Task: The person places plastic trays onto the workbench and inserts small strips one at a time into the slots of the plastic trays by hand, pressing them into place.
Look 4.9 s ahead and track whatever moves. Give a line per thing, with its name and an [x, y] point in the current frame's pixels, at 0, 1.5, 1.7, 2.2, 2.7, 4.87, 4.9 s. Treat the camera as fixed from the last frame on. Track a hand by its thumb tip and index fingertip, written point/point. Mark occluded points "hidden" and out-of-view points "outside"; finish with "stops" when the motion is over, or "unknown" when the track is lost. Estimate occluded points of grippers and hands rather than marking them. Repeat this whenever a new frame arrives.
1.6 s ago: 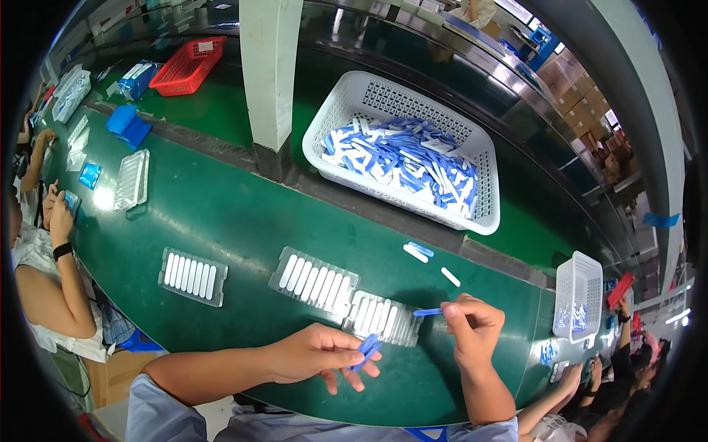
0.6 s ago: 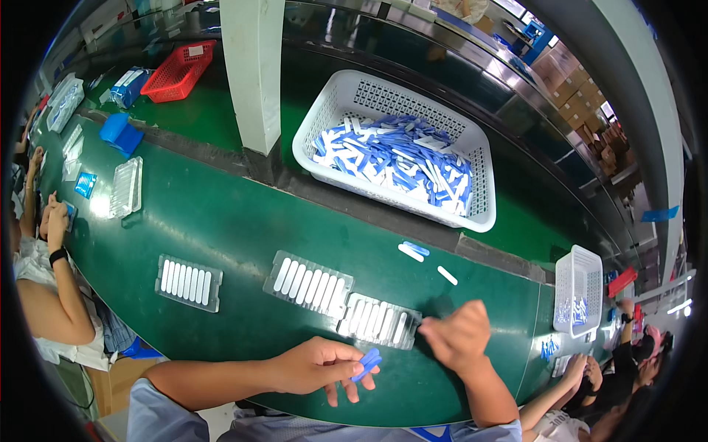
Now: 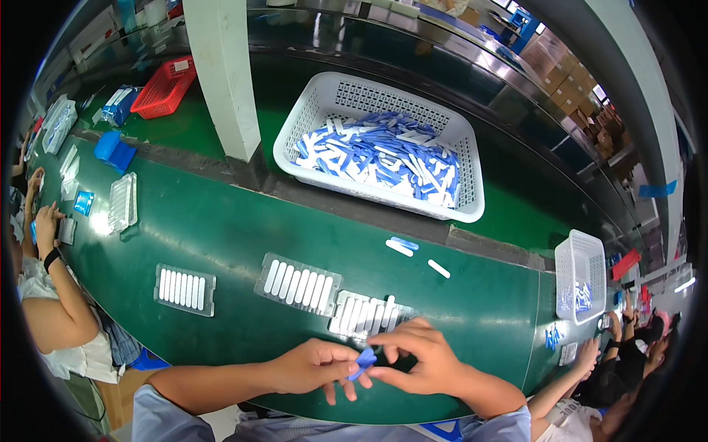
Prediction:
bunch of blue and white strips: [363, 362] hidden hidden [363, 376] [370, 391] [351, 348] [348, 345]
blue and white strip: hidden [395, 307] [402, 299] [390, 286] [391, 295] [423, 325] [423, 325]
left hand: [358, 368]/[374, 369] [350, 331]/[365, 323] [344, 341]/[359, 335] [353, 374]/[369, 369] [351, 385]/[373, 384] [342, 345]/[351, 344] [339, 347]/[346, 345]
right hand: [375, 366]/[378, 347] [397, 309]/[398, 301] [402, 306]/[402, 292] [412, 300]/[411, 286] [404, 289]/[404, 287] [404, 321]/[406, 285] [406, 320]/[410, 286]

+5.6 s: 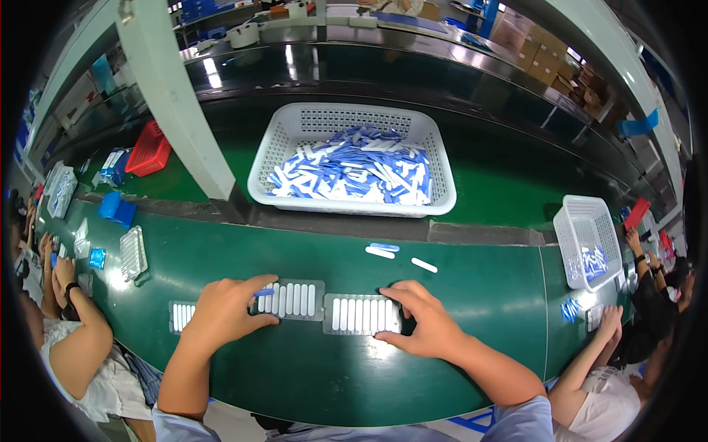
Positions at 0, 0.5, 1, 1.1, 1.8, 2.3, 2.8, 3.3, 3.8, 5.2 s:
clear plastic tray filled with strips: [183, 317] [183, 317] [183, 317] [183, 317] [202, 325] [225, 273] [201, 270] [201, 270] [159, 277] [165, 274]
clear plastic tray filled with strips: [290, 299] [259, 284] [259, 284] [259, 284] [259, 284] [259, 284] [259, 284] [259, 284] [204, 293] [209, 290]
clear plastic tray filled with strips: [363, 315] [346, 296] [315, 292] [316, 293] [323, 286] [334, 289] [348, 291] [311, 280] [250, 258] [278, 310]
clear slotted plastic tray: [133, 253] [133, 253] [133, 253] [133, 253] [133, 253] [133, 253] [133, 253] [133, 253] [133, 253] [114, 231]
bunch of blue and white strips: [263, 293] [226, 286] [248, 322] [262, 310] [186, 318] [214, 259] [344, 290] [311, 268] [249, 249] hidden
left hand: [278, 327]/[273, 278] [245, 317]/[231, 275] [262, 335]/[252, 298] [275, 328]/[265, 289] [205, 347]/[196, 300] [219, 298]/[224, 255] [334, 321]/[338, 279] [306, 298]/[307, 257] [260, 278]/[248, 243] [120, 238]/[107, 224]
right hand: [380, 338]/[384, 293] [374, 320]/[376, 272] [331, 311]/[327, 270] [330, 310]/[330, 273] [336, 310]/[331, 265] [340, 300]/[342, 262] [387, 255]/[383, 266] [408, 237]/[406, 259] [403, 241]/[405, 260] [362, 249]/[386, 266]

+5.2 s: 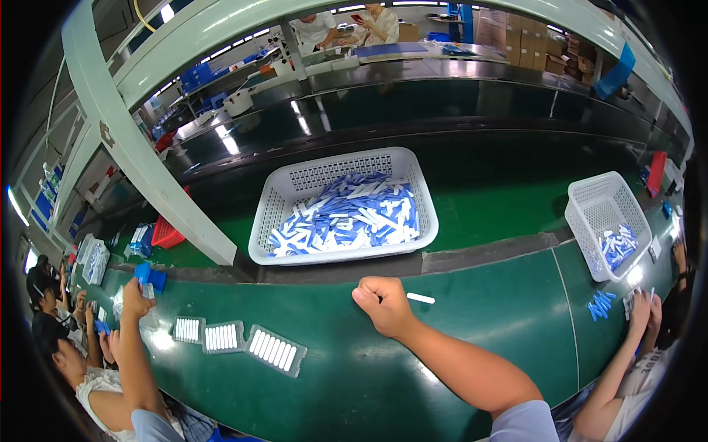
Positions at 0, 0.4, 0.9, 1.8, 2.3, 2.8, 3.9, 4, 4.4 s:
clear slotted plastic tray: [147, 296] [261, 350] [363, 390] [345, 350] stops
clear slotted plastic tray: hidden [261, 356] [365, 394] stops
bunch of blue and white strips: hidden [249, 336] [361, 358] [346, 336] [337, 323] [314, 312] [227, 381] [230, 390] [311, 373]
left hand: [154, 301]/[140, 290] [271, 375]/[258, 344] [365, 380]/[351, 358] [340, 364]/[344, 367] [329, 310]/[335, 303] [328, 294]/[322, 294] [253, 373]/[240, 384] [256, 384]/[242, 393] [307, 371]/[304, 369]
right hand: [353, 291]/[381, 304] [356, 286]/[383, 301] [351, 285]/[380, 302] [385, 288]/[398, 290] [379, 282]/[386, 277] [369, 289]/[371, 289] [366, 346]/[359, 318] [395, 389]/[363, 312] [400, 423]/[348, 340]

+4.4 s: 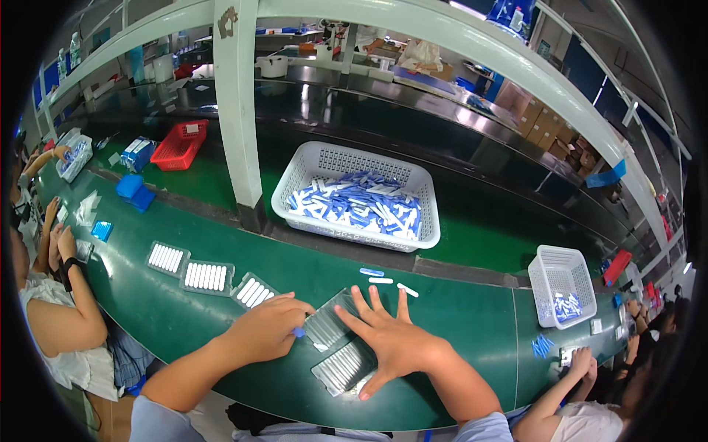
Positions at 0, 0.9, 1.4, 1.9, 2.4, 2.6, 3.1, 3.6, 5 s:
clear slotted plastic tray: [331, 320] [331, 320] [331, 320] [322, 333] [357, 317] [364, 320] [358, 315] stops
clear slotted plastic tray: [344, 368] [344, 368] [344, 368] [375, 358] [430, 337] [427, 327] [418, 325] [408, 302] [408, 302]
bunch of blue and white strips: [299, 331] hidden hidden [330, 332] [349, 309] [355, 309] [299, 269] [316, 323] [320, 332]
left hand: [293, 329]/[294, 326] [320, 418]/[356, 360] [332, 278]/[337, 299] [334, 317]/[344, 315] [335, 324]/[341, 297] [345, 330]/[344, 302] [306, 279]/[299, 290] [322, 332]/[340, 329] [316, 336]/[340, 335]
right hand: [371, 396]/[343, 308] outside/[311, 344] [364, 385]/[352, 335] [353, 413]/[345, 382] [432, 363]/[436, 327] [429, 347]/[431, 311] [413, 348]/[418, 318] [366, 349]/[366, 327] [350, 335]/[354, 332]

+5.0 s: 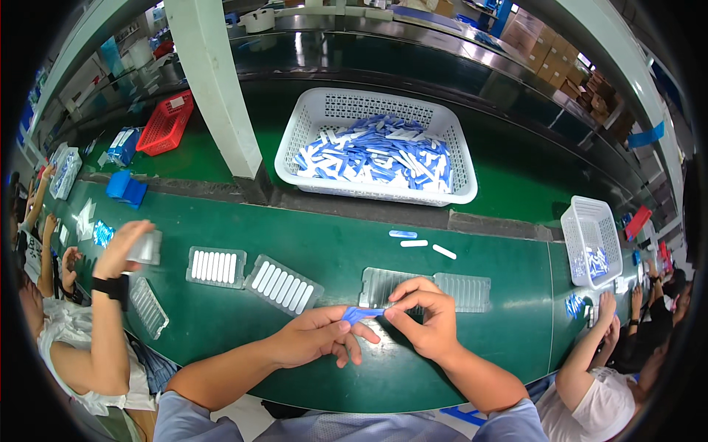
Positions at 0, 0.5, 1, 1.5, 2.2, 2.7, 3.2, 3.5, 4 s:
bunch of blue and white strips: [352, 316] [340, 299] [347, 305] [351, 312] [365, 332] [354, 316] [362, 327] [354, 319] [355, 320]
blue and white strip: [370, 313] [374, 295] [374, 286] stops
blue and white strip: hidden hidden hidden hidden [379, 318] [389, 288] stops
blue and white strip: hidden hidden hidden hidden hidden hidden [369, 323] [401, 284] [393, 285]
left hand: [348, 322]/[374, 316] [337, 305]/[359, 295] [346, 311]/[371, 304] [350, 317]/[372, 311] [365, 336]/[387, 333] [352, 322]/[375, 317] [359, 332]/[384, 326] [354, 325]/[378, 320] [353, 324]/[377, 319]
right hand: [385, 315]/[391, 312] [383, 315]/[391, 314] [383, 322]/[386, 300] [394, 297]/[400, 291] [395, 308]/[398, 299] [393, 294]/[392, 277] [380, 310]/[379, 302] [413, 281]/[413, 279] [398, 292]/[397, 272]

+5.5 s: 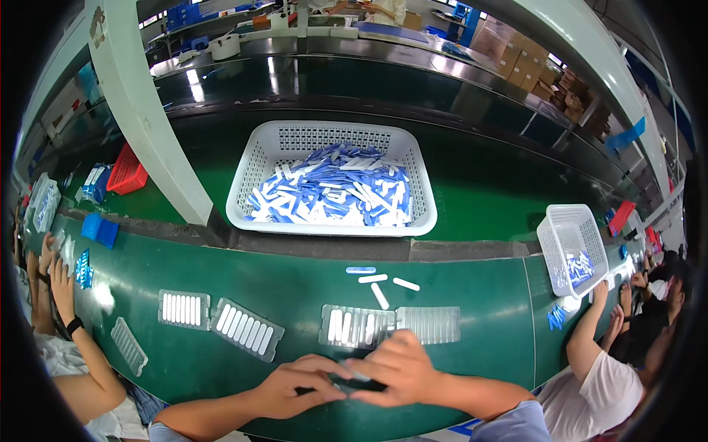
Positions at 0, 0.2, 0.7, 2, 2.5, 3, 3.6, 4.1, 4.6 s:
blue and white strip: [336, 383] [341, 388] [394, 305] [340, 302] hidden hidden hidden hidden hidden
left hand: [329, 388]/[342, 382] [335, 406]/[342, 402] [333, 379]/[338, 352] [330, 354]/[345, 328] [324, 347]/[347, 330] [320, 342]/[340, 325] [324, 348]/[339, 335] [272, 197]/[274, 170] [273, 232]/[289, 179]
right hand: [355, 384]/[356, 359] [352, 386]/[347, 377] [411, 305]/[414, 311] [358, 324]/[357, 315] [359, 329]/[359, 310] [362, 344]/[354, 326] [362, 336]/[366, 324] [343, 357]/[362, 350] [348, 347]/[369, 345]

